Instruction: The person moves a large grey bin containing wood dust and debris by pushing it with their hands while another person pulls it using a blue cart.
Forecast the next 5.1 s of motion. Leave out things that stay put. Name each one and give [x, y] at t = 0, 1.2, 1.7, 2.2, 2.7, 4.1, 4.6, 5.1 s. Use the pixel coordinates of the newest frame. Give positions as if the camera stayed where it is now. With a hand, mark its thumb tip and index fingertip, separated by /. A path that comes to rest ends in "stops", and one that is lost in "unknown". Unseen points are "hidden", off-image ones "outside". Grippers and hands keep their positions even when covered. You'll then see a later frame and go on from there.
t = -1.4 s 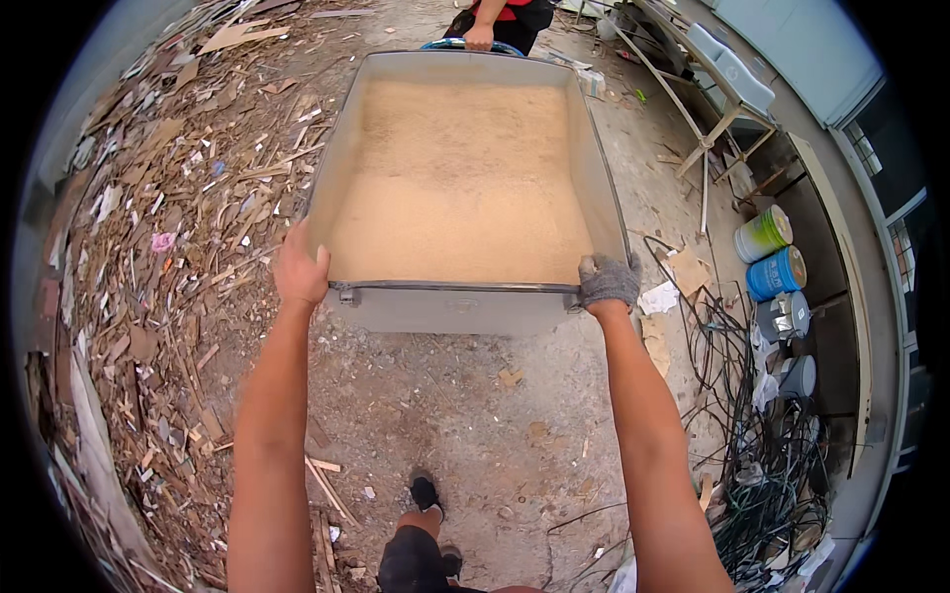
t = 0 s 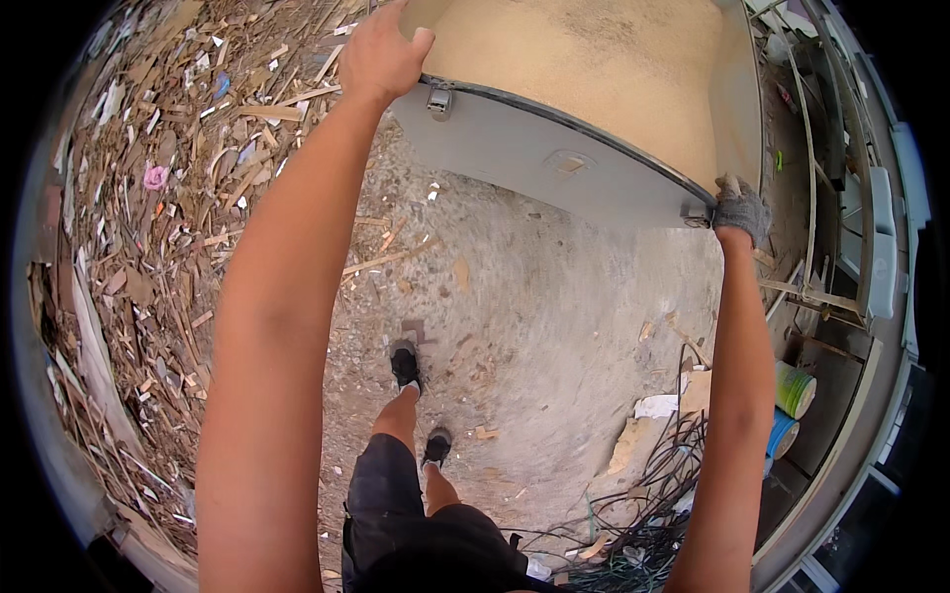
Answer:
large grey bin of wood dust: [582, 92] outside outside outside outside outside hidden hidden
left hand: [423, 24]/outside outside outside outside outside unknown
right hand: [724, 190]/[722, 184] outside outside outside outside outside outside unknown

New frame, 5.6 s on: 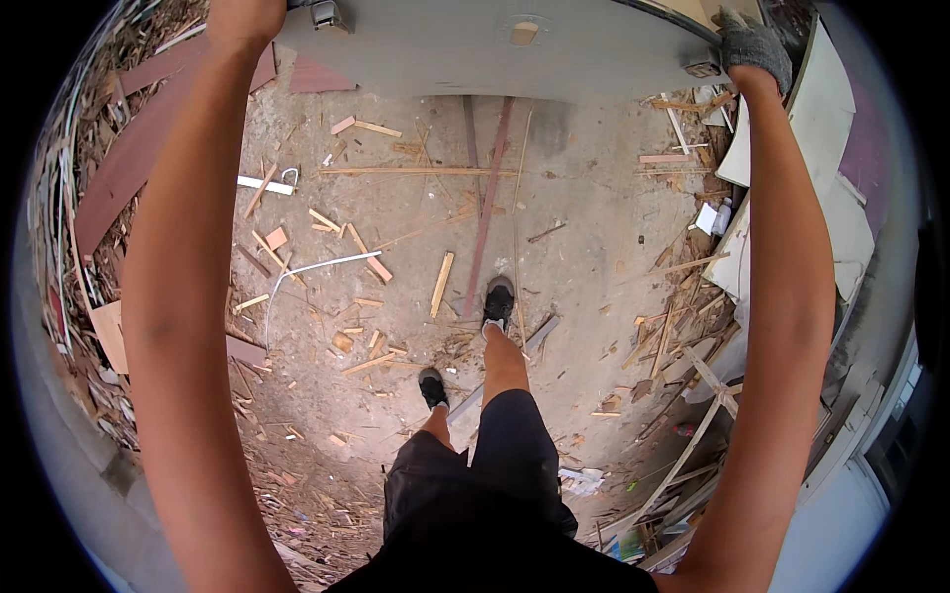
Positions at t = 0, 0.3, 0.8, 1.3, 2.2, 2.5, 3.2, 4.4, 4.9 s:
large grey bin of wood dust: [517, 27] outside outside hidden hidden hidden hidden hidden hidden
right hand: [723, 20]/[725, 24] outside unknown

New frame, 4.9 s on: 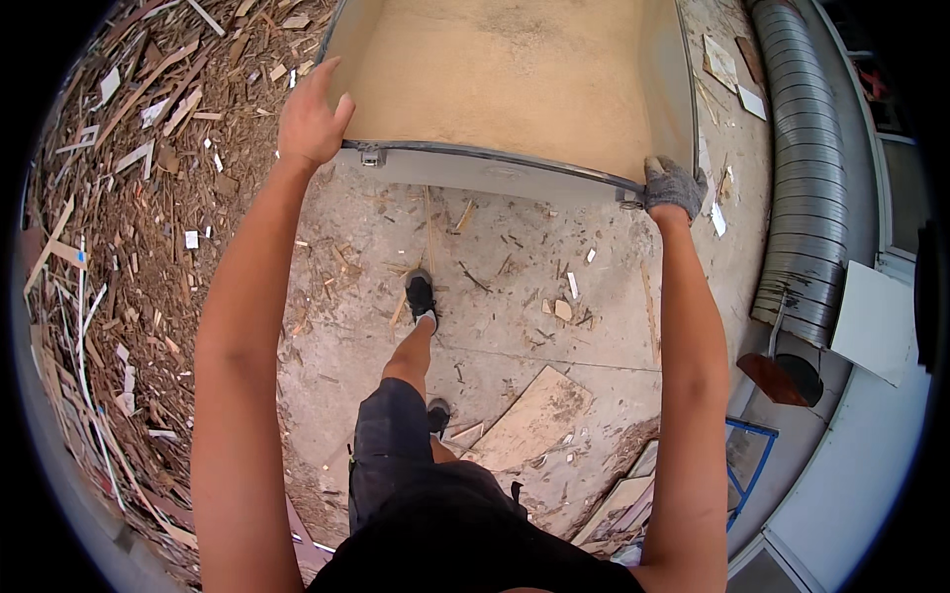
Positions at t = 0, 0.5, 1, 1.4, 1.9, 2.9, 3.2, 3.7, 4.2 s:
large grey bin of wood dust: [505, 80] outside outside outside outside hidden hidden hidden hidden
left hand: [337, 97]/[328, 61] outside outside outside unknown
right hand: [645, 168]/[646, 159] [635, 44]/[635, 36] outside outside outside outside outside unknown

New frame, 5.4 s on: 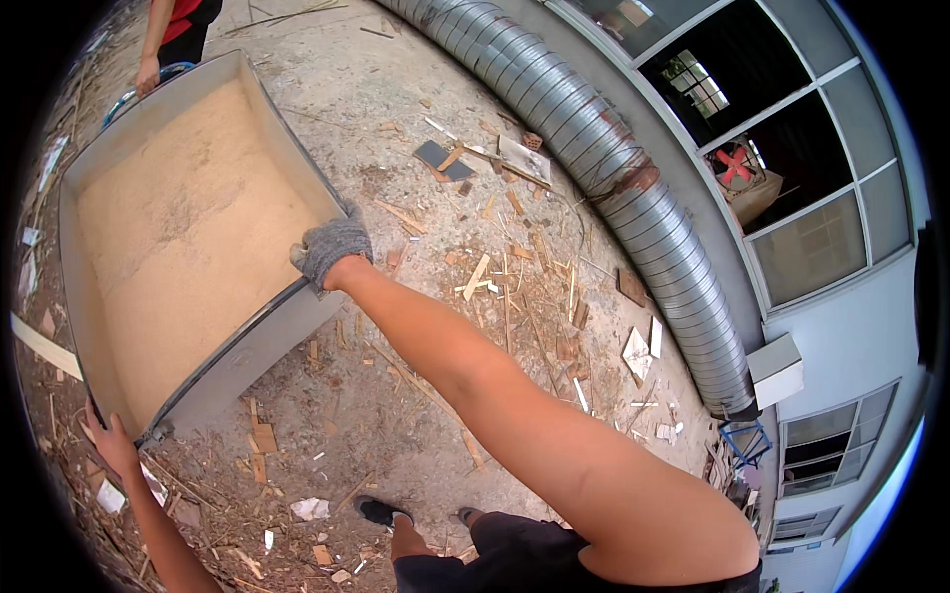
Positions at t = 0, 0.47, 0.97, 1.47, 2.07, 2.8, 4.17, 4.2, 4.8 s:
large grey bin of wood dust: [200, 252] [182, 215] [155, 184] [162, 156] [156, 130] [172, 112] [150, 121] stops
left hand: [107, 414]/[89, 401] [92, 337]/[80, 327] [74, 277]/[63, 275] [71, 241]/[61, 226] [75, 194]/[68, 190] [160, 94]/[157, 83] [278, 61]/[273, 68] [291, 50]/[284, 56] [316, 104]/[316, 113]
right hand: [301, 249]/[317, 250] [252, 200]/[267, 205] [212, 148]/[226, 153] [199, 140]/[213, 144] [194, 126]/[207, 131] [230, 138]/[242, 124] [412, 148]/[414, 156] [418, 147]/[420, 154] [394, 42]/[395, 40]

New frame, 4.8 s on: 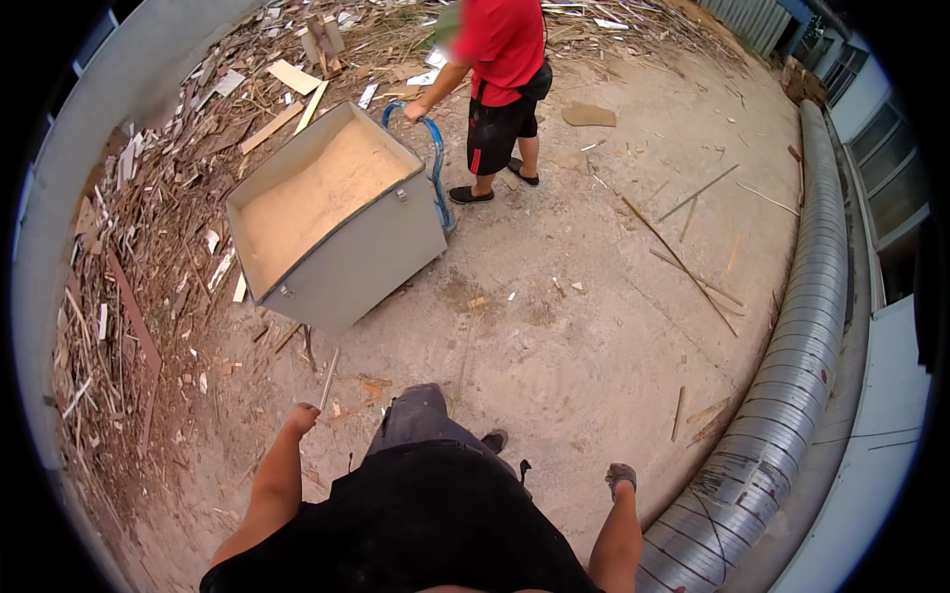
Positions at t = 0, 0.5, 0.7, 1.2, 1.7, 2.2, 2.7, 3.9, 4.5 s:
large grey bin of wood dust: [335, 219] [335, 219] [335, 219] [335, 219] [335, 219] [328, 208] [329, 205] [313, 205] [334, 201]
left hand: [326, 411]/[325, 412] [367, 465]/[369, 464] [334, 369]/[334, 367] [370, 361]/[363, 363] [382, 409]/[379, 416] [445, 522]/[446, 524] [380, 519]/[382, 525] [171, 377]/[175, 377] [186, 238]/[191, 236]
right hand: [611, 466]/[613, 466] [509, 337]/[512, 340] [526, 310]/[529, 316] [562, 282]/[565, 285] [424, 197]/[423, 197] [350, 220]/[353, 222] [359, 220]/[368, 221] [268, 288]/[282, 293] [263, 296]/[278, 298]

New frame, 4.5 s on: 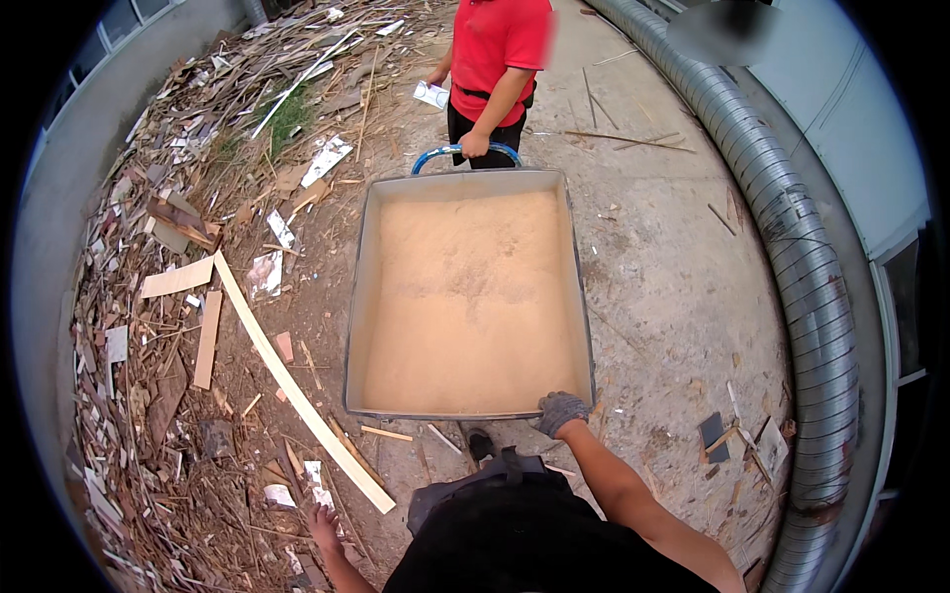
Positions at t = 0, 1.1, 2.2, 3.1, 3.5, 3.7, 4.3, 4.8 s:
large grey bin of wood dust: [469, 294] [483, 295] [484, 233] [496, 171] [498, 158] [502, 152] [492, 135] [504, 107]
left hand: [325, 507]/[321, 502] [365, 385]/[349, 371] [364, 287]/[355, 281] [388, 204]/[381, 198] [392, 175]/[386, 175] [397, 161]/[389, 160] [398, 120]/[384, 119] [424, 88]/[415, 85]
right hand: [537, 422]/[547, 407] [555, 431]/[556, 422] [530, 356]/[538, 350] [535, 262]/[550, 261] [534, 218]/[548, 214] [538, 192]/[553, 189] [521, 143]/[537, 140] [531, 114]/[548, 112]

